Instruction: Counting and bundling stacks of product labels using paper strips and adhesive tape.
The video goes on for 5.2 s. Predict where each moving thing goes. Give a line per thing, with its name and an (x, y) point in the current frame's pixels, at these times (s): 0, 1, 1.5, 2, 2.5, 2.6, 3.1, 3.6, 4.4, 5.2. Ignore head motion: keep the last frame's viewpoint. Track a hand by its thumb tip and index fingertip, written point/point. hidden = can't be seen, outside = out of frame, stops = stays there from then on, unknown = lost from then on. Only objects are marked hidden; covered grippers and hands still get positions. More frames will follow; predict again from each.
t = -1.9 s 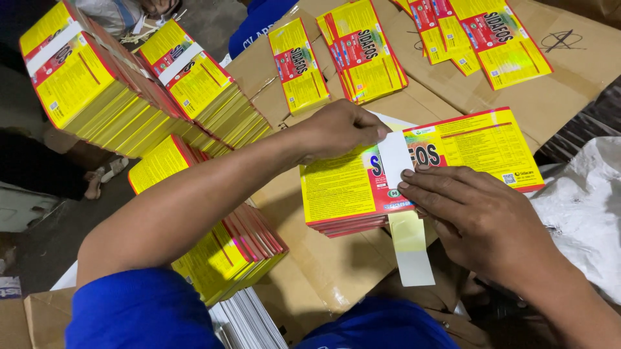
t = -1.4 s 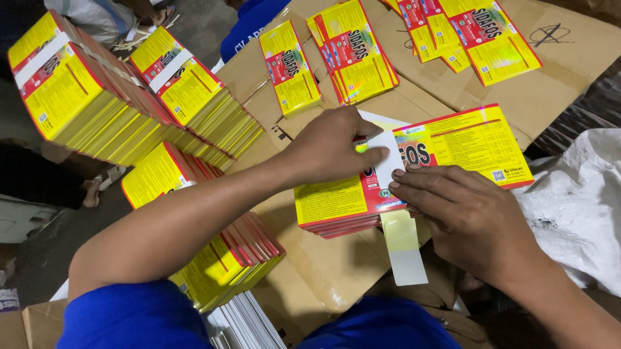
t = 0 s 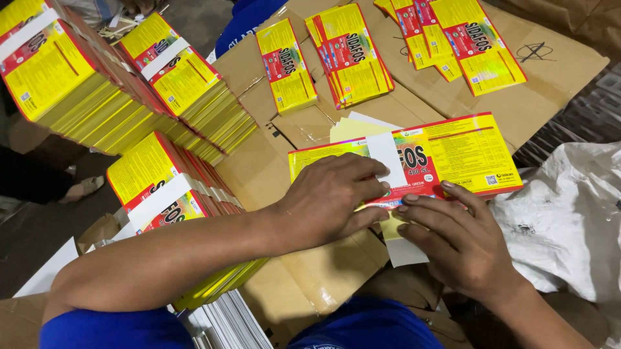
left hand: (380, 217)/(380, 193) (366, 221)/(379, 196) (381, 212)/(380, 196) (380, 204)/(373, 192) (381, 207)/(368, 193) (383, 209)/(372, 193) (379, 202)/(360, 191) (382, 202)/(355, 188) (387, 202)/(366, 176) (386, 182)/(354, 173)
right hand: (421, 242)/(404, 226) (421, 206)/(404, 195) (413, 200)/(404, 188) (403, 198)/(406, 170) (404, 184)/(407, 170) (404, 184)/(408, 170) (400, 183)/(403, 169) (399, 182)/(405, 172) stops

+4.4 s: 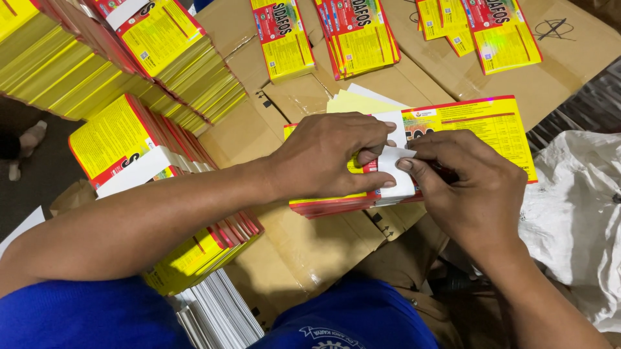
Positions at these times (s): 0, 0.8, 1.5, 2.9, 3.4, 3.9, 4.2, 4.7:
pale yellow paper strip: hidden hidden hidden (402, 115) (390, 117) (488, 53) (526, 116) (385, 172)
left hand: (390, 183)/(368, 153) (390, 160)/(354, 148) (391, 148)/(387, 103) (350, 127)/(348, 124) (345, 127)/(343, 126) (337, 120)/(336, 115) (351, 51)/(347, 48) (400, 210)/(389, 128)
right hand: (408, 161)/(415, 148) (408, 159)/(417, 148) (417, 153)/(445, 136) (495, 119)/(507, 102) (476, 116)/(479, 108) (565, 66)/(574, 60) (551, 143)/(568, 114) (399, 248)/(407, 228)

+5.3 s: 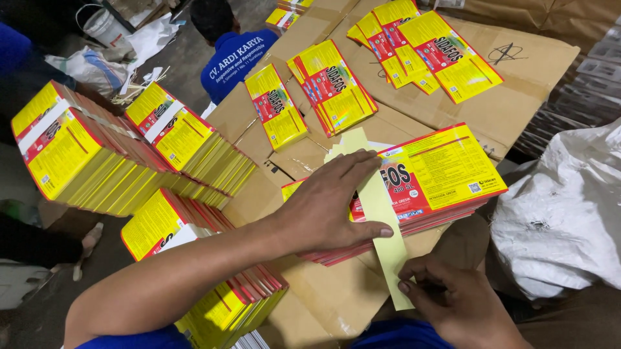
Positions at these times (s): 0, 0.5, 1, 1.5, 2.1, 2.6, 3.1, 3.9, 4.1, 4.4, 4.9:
pale yellow paper strip: (379, 213) (380, 210) (384, 240) (390, 290) stops
loose stack of yellow SIDAFOS labels: (275, 107) (275, 107) (275, 107) (275, 107) (275, 107) (274, 95) (281, 68) outside outside outside (539, 230)
left hand: (388, 237)/(373, 158) (386, 234)/(367, 153) (387, 193)/(369, 149) (282, 111)/(270, 119) (279, 117)/(276, 119) (286, 116)/(279, 118) (281, 62)/(269, 52) (536, 115)/(521, 78) outside/(609, 197) (307, 157)/(488, 129) (328, 154)/(384, 143)
right hand: (402, 287)/(404, 270) (399, 279)/(401, 266) (428, 259)/(424, 240) (460, 238)/(465, 221) (472, 222)/(476, 210) (474, 227)/(475, 213) (479, 218)/(482, 205) outside/(557, 49) outside outside outside

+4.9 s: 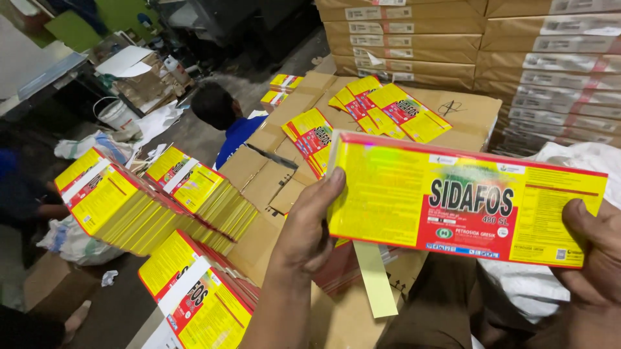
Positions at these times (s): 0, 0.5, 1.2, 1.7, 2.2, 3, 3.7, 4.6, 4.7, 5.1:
loose stack of yellow SIDAFOS labels: (466, 204) (442, 213) (464, 217) (451, 228) (456, 231) (442, 243) (441, 234) (442, 234) (441, 239) (439, 244)
left hand: (321, 167)/(358, 161) (336, 184)/(369, 181) (370, 179)/(392, 176) (367, 182)/(391, 180) (369, 191)/(383, 184) (372, 194)/(388, 186) (369, 189)/(390, 185) (370, 189)/(391, 186) (373, 195)/(389, 185) (370, 189)/(392, 187)
right hand: (581, 199)/(550, 185) (515, 206)/(486, 195) (525, 193)/(479, 185) (500, 220)/(476, 207) (500, 228)/(465, 221) (502, 241)/(473, 234) (512, 243)/(483, 236) stops

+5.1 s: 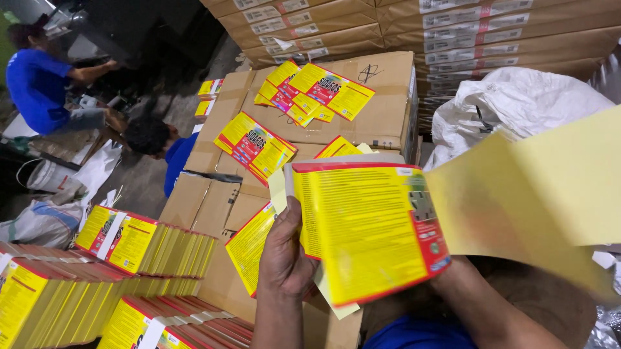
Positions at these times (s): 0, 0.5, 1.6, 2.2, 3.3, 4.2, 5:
left hand: (292, 201)/(316, 189) (302, 205)/(318, 188) (305, 210)/(319, 187) (304, 210)/(317, 188) (305, 212)/(319, 194) (298, 208)/(318, 190) (299, 217)/(318, 197)
right hand: (463, 192)/(439, 193) (461, 192)/(439, 193) (461, 191)/(441, 192) (460, 191)/(442, 192) (472, 195)/(456, 194) (477, 198)/(463, 197) (478, 202)/(469, 200)

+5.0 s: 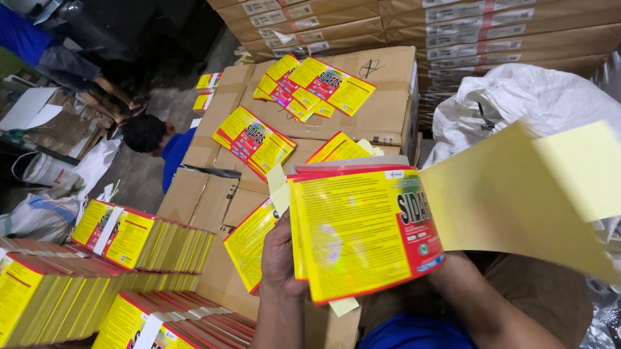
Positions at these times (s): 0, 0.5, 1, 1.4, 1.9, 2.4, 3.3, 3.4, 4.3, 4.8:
loose stack of yellow SIDAFOS labels: (383, 225) (383, 228) (383, 228) (382, 217) (376, 229) (396, 214) (392, 244) (404, 234) (297, 202) (292, 205)
left hand: (301, 211)/(320, 191) (297, 208)/(317, 185) (295, 207)/(317, 191) (289, 202)/(315, 184) (293, 210)/(315, 194) (272, 236)/(296, 216) outside/(331, 272) (369, 348)/(337, 279) (252, 259)/(217, 239) (247, 263)/(202, 245)
right hand: (478, 198)/(468, 196) (477, 199)/(470, 198) (478, 200)/(472, 199) (477, 201)/(472, 199) (477, 201)/(474, 199) (437, 182)/(439, 179) (445, 196)/(456, 186) (470, 206)/(482, 191) (350, 171)/(364, 114) (349, 175)/(349, 113)

